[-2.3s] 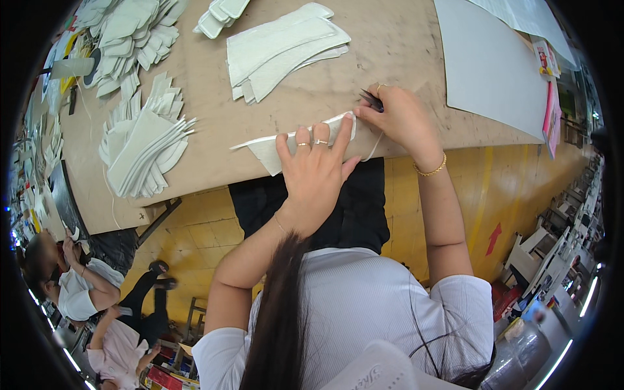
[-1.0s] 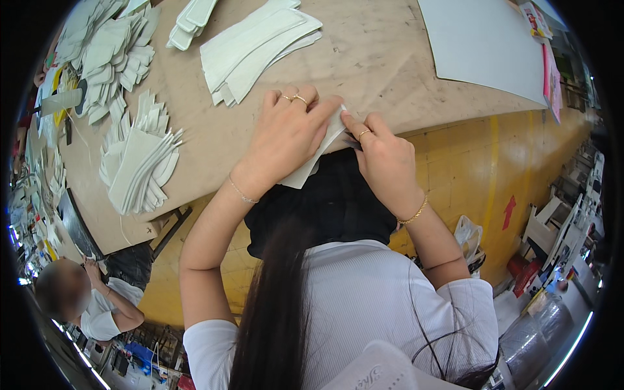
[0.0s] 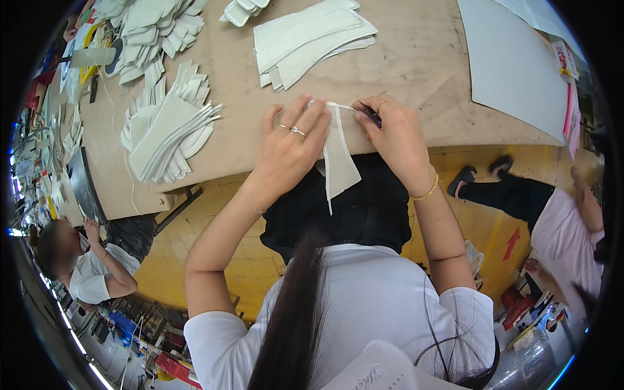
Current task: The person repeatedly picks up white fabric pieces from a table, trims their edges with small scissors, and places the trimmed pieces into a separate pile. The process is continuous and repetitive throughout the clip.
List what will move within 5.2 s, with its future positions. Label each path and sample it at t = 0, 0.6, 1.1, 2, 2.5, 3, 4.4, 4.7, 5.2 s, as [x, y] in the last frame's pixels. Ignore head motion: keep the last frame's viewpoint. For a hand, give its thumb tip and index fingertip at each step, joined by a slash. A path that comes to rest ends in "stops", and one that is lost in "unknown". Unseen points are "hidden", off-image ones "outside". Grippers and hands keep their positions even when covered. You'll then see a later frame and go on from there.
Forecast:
small purple thread snips: [371, 115] [336, 145] [324, 155] [299, 96] [350, 151] [342, 163] hidden hidden [401, 128]
white fabric piece: [336, 154] [327, 157] [323, 156] [314, 137] [305, 137] [302, 138] [293, 132] [294, 132] [298, 148]
thin white binding tape: [343, 107] [315, 119] [312, 119] [288, 102] [306, 122] [314, 127] [337, 135] [337, 134] [354, 140]
left hand: [319, 135]/[326, 113] [305, 145]/[308, 122] [307, 141]/[306, 121] [277, 124]/[275, 107] [270, 127]/[267, 106] [278, 139]/[277, 113] [319, 160]/[316, 132] [319, 148]/[319, 124] [313, 140]/[307, 131]
right hand: [359, 118]/[358, 106] [340, 144]/[326, 127] [337, 148]/[320, 126] [303, 100]/[312, 90] [351, 149]/[337, 134] [349, 154]/[326, 136] [369, 155]/[349, 137] [369, 153]/[350, 139] [384, 129]/[391, 108]

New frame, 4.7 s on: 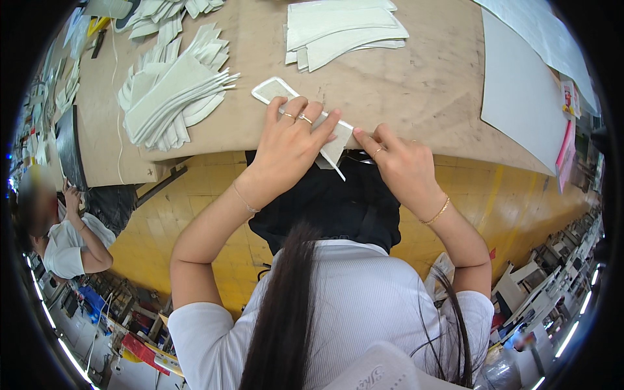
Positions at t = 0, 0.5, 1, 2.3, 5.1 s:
small purple thread snips: hidden [414, 132] [366, 153] [391, 136] hidden
white fabric piece: [306, 117] [309, 133] [308, 148] [281, 156] [172, 97]
white fabric piece: [339, 20] [339, 20] [339, 20] [339, 20] [358, 13]
thin white binding tape: [349, 127] [367, 135] [350, 136] [359, 149] [441, 222]
left hand: [329, 137]/[334, 114] [327, 127]/[321, 118] [329, 137]/[320, 135] [295, 143]/[290, 137] [337, 26]/[336, 4]
right hand: [377, 151]/[361, 134] [397, 130]/[407, 111] [357, 159]/[367, 139] [373, 132]/[378, 115] unknown

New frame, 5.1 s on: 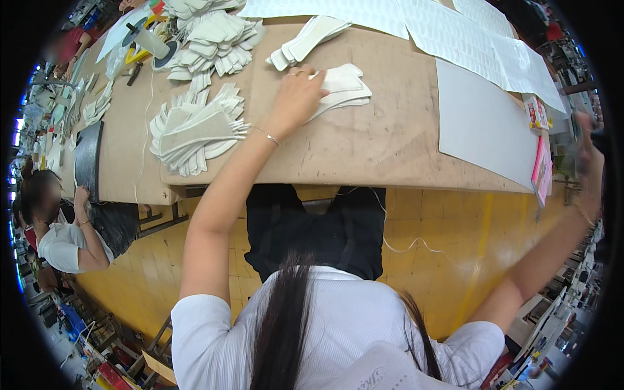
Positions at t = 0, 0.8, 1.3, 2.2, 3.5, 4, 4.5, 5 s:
small purple thread snips: [582, 151] [429, 139] [341, 127] [350, 135] [383, 145] [381, 140] [379, 142] [386, 166]
white fabric piece: [336, 80] [357, 147] [321, 152] [319, 154] [336, 158] stops
thin white binding tape: [414, 242] [406, 128] [313, 140] [318, 147] [349, 154] [357, 151] [358, 151] [371, 153]
left hand: [323, 91]/[323, 74] [344, 157]/[344, 144] [301, 170]/[300, 157] [300, 172]/[305, 158] [320, 179]/[325, 153] [332, 178]/[339, 153] [353, 179]/[355, 151] [355, 172]/[362, 150]
right hand: [578, 106]/[583, 93] [405, 125]/[410, 107] [320, 141]/[321, 120] [328, 148]/[335, 126] [362, 152]/[368, 130] [368, 149]/[372, 130] [370, 149]/[375, 131] [379, 165]/[379, 144]

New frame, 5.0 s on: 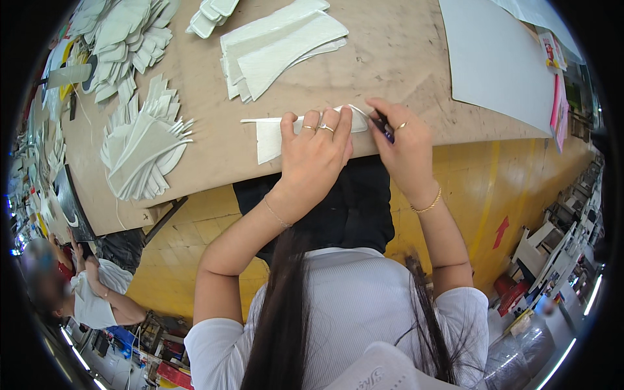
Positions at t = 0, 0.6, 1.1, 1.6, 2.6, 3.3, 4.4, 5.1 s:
small purple thread snips: [383, 127] hidden hidden [398, 145] [365, 144] [332, 168] [321, 168] hidden
white fabric piece: [307, 132] [306, 133] [305, 136] [300, 145] [317, 162] [316, 161] [315, 153] [292, 141]
thin white binding tape: [360, 110] [357, 116] [357, 124] [367, 132] [335, 118] [317, 121] [317, 124] [304, 136]
left hand: [343, 136]/[347, 109] [340, 138]/[348, 109] [333, 140]/[349, 113] [327, 144]/[348, 122] [299, 144]/[317, 121] [304, 138]/[310, 124] [296, 125]/[306, 106] [277, 147]/[280, 120]
right hand: [374, 124]/[369, 100] [364, 148]/[356, 123] [364, 152]/[347, 125] [385, 134]/[392, 108] [341, 136]/[344, 128] [338, 163]/[326, 136] [333, 166]/[327, 138] [328, 163]/[312, 145]

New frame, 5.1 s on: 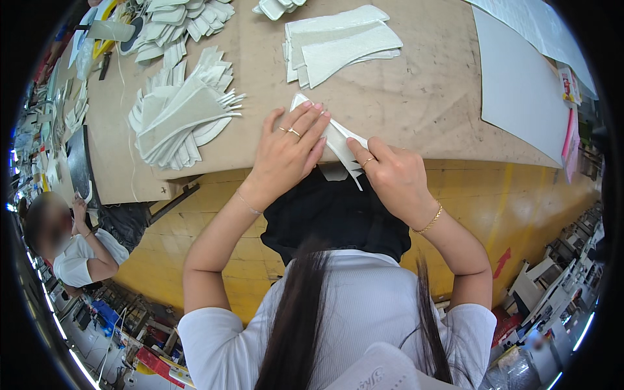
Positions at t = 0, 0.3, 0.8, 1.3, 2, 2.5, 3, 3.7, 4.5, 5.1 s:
small purple thread snips: hidden hidden hidden hidden hidden [391, 160] [399, 138] [483, 110] [508, 137] [415, 123]
white fabric piece: [333, 136] [334, 135] [329, 133] [334, 137] [332, 135] [321, 149] [327, 145] [174, 117] stops
white fabric piece: [348, 50] [348, 50] [348, 50] [348, 50] [348, 50] [348, 50] [348, 50] [344, 47] [371, 79] [371, 150]
thin white binding tape: [348, 133] [353, 135] [360, 140] [374, 148] [376, 147] [379, 138] [378, 136] [436, 133] [469, 152] [385, 135]
left hand: [318, 140]/[327, 113] [324, 146]/[332, 120] [343, 165]/[349, 137] [343, 164]/[353, 139] [345, 159]/[354, 135] [338, 149]/[332, 131] [343, 154]/[338, 143] [310, 61]/[302, 43] [357, 93]/[352, 81] [368, 141]/[361, 136]
right hand: [368, 161]/[355, 142] [372, 160]/[360, 140] [374, 160]/[361, 140] [404, 172]/[383, 152] [406, 174]/[392, 148] [386, 166]/[394, 143] [393, 137]/[395, 118] [458, 96]/[476, 91] [498, 114]/[512, 104] [383, 132]/[395, 88]

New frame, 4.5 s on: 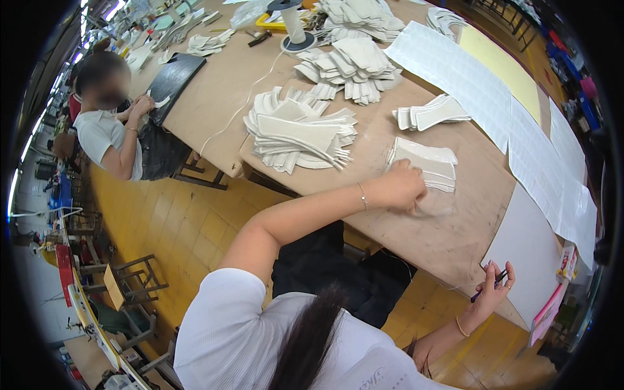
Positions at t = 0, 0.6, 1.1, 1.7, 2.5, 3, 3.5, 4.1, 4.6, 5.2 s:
small purple thread snips: [492, 284] [437, 242] [421, 243] [391, 214] [394, 218] [402, 233] [412, 243] [408, 238] [418, 242] [419, 241]
white fabric piece: [424, 203] [402, 245] [392, 239] [375, 225] [376, 227] [380, 234] [382, 238] [385, 240] [375, 224] [371, 226]
thin white binding tape: [458, 286] [415, 241] [396, 236] [371, 211] [376, 212] [382, 224] [388, 232] [388, 234] [390, 235] [396, 237]
left hand: [410, 207]/[411, 197] [403, 238]/[399, 234] [390, 228]/[388, 229] [361, 236]/[370, 223] [360, 234]/[370, 218] [361, 234]/[376, 217] [360, 234]/[378, 216] [369, 248]/[385, 231] [361, 239]/[376, 219] [367, 248]/[386, 232]
right hand: [492, 264]/[506, 262] [415, 238]/[437, 215] [399, 239]/[415, 221] [376, 215]/[387, 199] [384, 217]/[393, 202] [388, 231]/[397, 220] [396, 240]/[404, 233] [395, 240]/[404, 230] [400, 241]/[410, 233] [405, 241]/[413, 232]

